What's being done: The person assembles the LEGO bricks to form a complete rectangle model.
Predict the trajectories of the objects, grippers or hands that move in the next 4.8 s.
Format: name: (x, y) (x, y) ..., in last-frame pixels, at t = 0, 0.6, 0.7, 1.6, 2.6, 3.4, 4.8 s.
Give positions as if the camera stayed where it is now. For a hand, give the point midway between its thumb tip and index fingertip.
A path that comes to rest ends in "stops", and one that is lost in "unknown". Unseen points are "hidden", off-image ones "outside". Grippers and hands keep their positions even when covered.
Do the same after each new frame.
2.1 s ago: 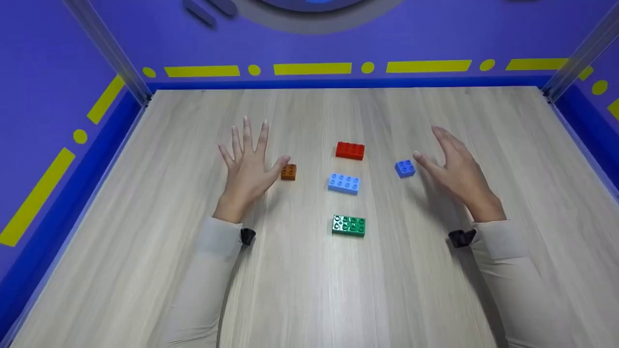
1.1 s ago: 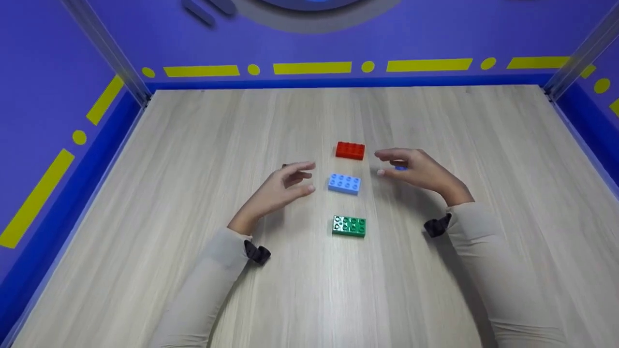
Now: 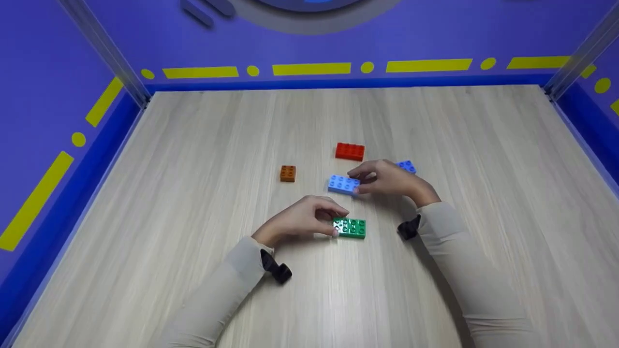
green 2x4 brick: (349, 228) (348, 228) (348, 228) (339, 218) (332, 207) (332, 200) (337, 198)
light blue 2x4 brick: (343, 185) (343, 185) (344, 185) (351, 187) (362, 190) (366, 194) (367, 197)
left hand: (347, 228) (346, 229) (345, 229) (337, 220) (331, 209) (331, 202) (334, 199)
right hand: (355, 189) (355, 190) (355, 190) (362, 191) (373, 194) (378, 198) (377, 200)

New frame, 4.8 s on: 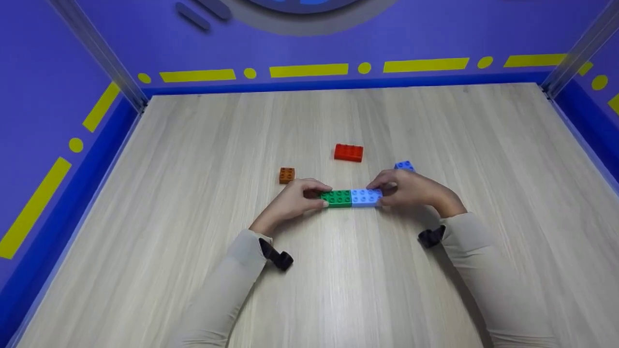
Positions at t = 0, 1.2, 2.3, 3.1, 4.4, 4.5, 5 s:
right hand: (377, 201) (376, 201) (371, 175) (365, 156) (360, 159) (360, 160) (360, 164)

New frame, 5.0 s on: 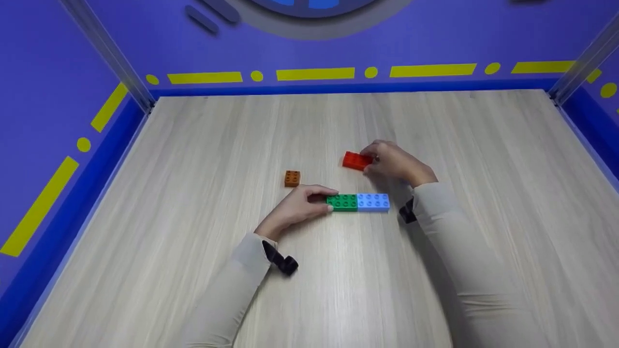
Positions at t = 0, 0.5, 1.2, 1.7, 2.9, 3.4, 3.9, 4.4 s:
red 2x4 brick: (358, 161) (360, 165) (361, 168) (362, 171) (362, 178) (361, 183) (359, 190) (359, 193)
right hand: (366, 168) (368, 171) (372, 173) (372, 175) (372, 184) (370, 188) (370, 194) (369, 198)

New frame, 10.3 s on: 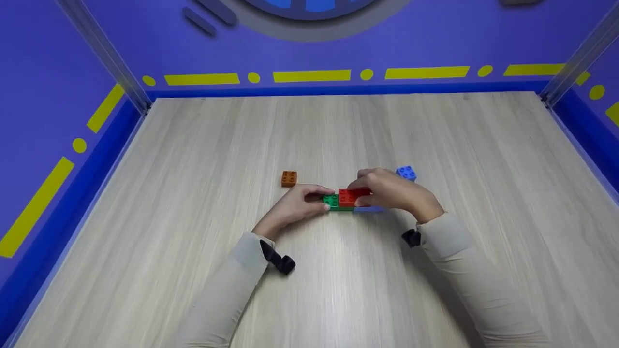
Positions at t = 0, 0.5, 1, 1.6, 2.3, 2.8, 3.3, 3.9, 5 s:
left hand: (336, 203) (336, 203) (335, 204) (327, 197) (299, 180) (293, 180) (294, 182) (295, 186) (301, 189)

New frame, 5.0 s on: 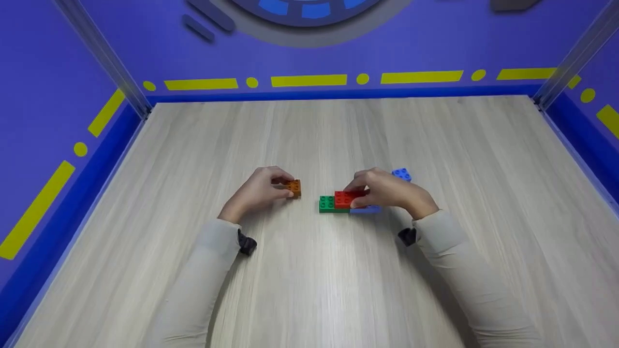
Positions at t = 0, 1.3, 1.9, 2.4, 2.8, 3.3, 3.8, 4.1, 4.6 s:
orange-brown 2x2 brick: (293, 189) (309, 193) (315, 195) (318, 196) (321, 198) (323, 198) stops
left hand: (298, 191) (313, 197) (319, 199) (322, 201) (325, 202) (327, 203) stops

